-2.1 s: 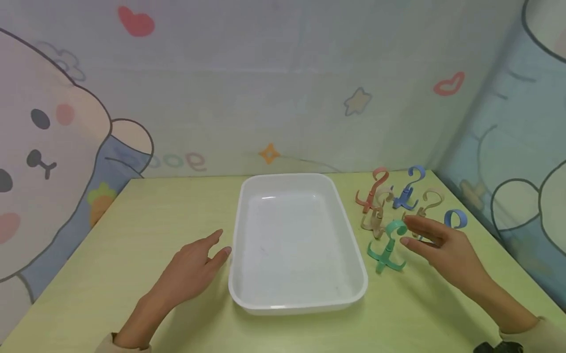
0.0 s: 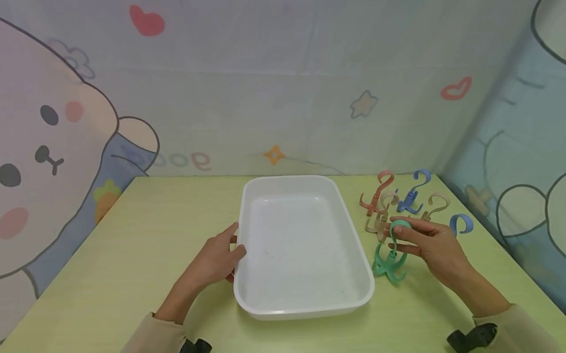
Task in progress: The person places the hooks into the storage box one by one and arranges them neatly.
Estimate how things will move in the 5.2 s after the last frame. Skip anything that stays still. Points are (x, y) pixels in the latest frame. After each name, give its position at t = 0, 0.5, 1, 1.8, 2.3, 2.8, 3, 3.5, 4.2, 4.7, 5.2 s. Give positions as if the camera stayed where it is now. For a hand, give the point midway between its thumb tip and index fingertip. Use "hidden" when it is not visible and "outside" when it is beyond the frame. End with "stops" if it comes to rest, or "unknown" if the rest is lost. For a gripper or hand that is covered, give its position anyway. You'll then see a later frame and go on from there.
green plastic hook: (391, 256) (394, 250) (396, 241) (388, 228) (383, 226) (374, 222) (371, 219) (363, 217) (351, 214) (347, 212) (342, 210)
right hand: (384, 222) (387, 216) (391, 208) (385, 196) (380, 192) (369, 187) (366, 186) (357, 184) (345, 180) (340, 178) (334, 176)

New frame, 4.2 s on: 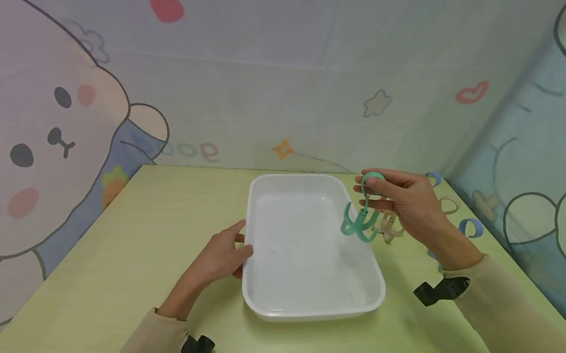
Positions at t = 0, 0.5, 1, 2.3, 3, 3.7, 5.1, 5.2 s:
green plastic hook: (363, 213) (359, 210) (354, 209) (331, 209) (322, 209) (316, 210) (307, 207) (307, 207)
right hand: (358, 179) (353, 176) (348, 174) (326, 175) (316, 176) (309, 177) (300, 174) (300, 174)

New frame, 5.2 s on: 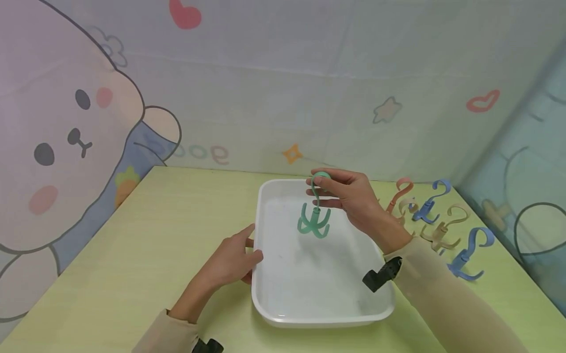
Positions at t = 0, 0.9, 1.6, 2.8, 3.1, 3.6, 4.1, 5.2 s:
green plastic hook: (317, 211) (306, 209) (302, 208) (297, 207) (296, 207) (294, 207) (292, 206) (288, 205)
right hand: (310, 178) (299, 177) (294, 176) (289, 177) (287, 178) (286, 178) (283, 178) (278, 177)

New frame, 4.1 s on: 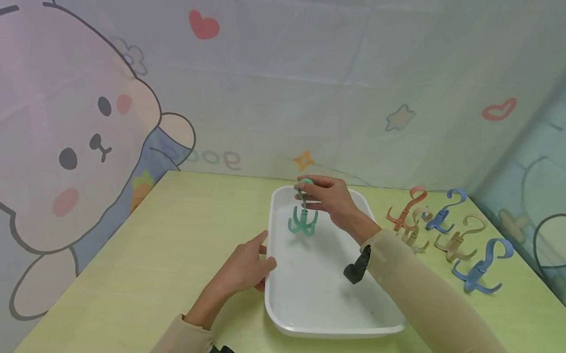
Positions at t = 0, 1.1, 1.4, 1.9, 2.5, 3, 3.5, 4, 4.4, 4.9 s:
green plastic hook: (304, 212) (299, 211) (298, 210) (297, 210) (296, 209) (293, 210) stops
right hand: (295, 183) (290, 183) (289, 183) stops

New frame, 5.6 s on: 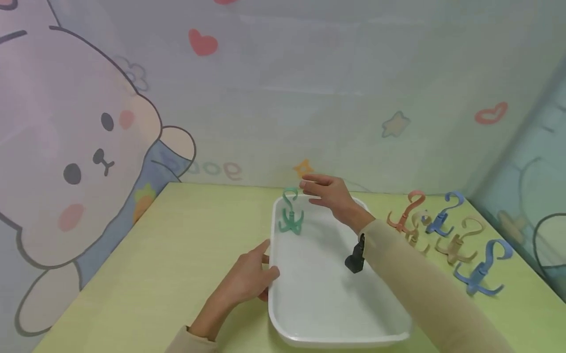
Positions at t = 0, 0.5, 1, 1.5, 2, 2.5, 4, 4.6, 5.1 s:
right hand: (300, 180) (313, 175) (331, 178) (340, 184) (350, 189) (359, 190) (384, 213) (392, 218) (400, 219)

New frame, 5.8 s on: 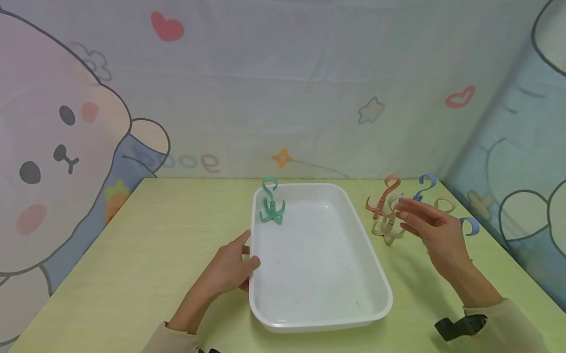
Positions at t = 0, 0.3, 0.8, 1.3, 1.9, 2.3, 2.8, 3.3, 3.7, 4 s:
right hand: (391, 205) (394, 205) (408, 208) (424, 213) (440, 220) (448, 224) (459, 232) (468, 230) (463, 223) (457, 219)

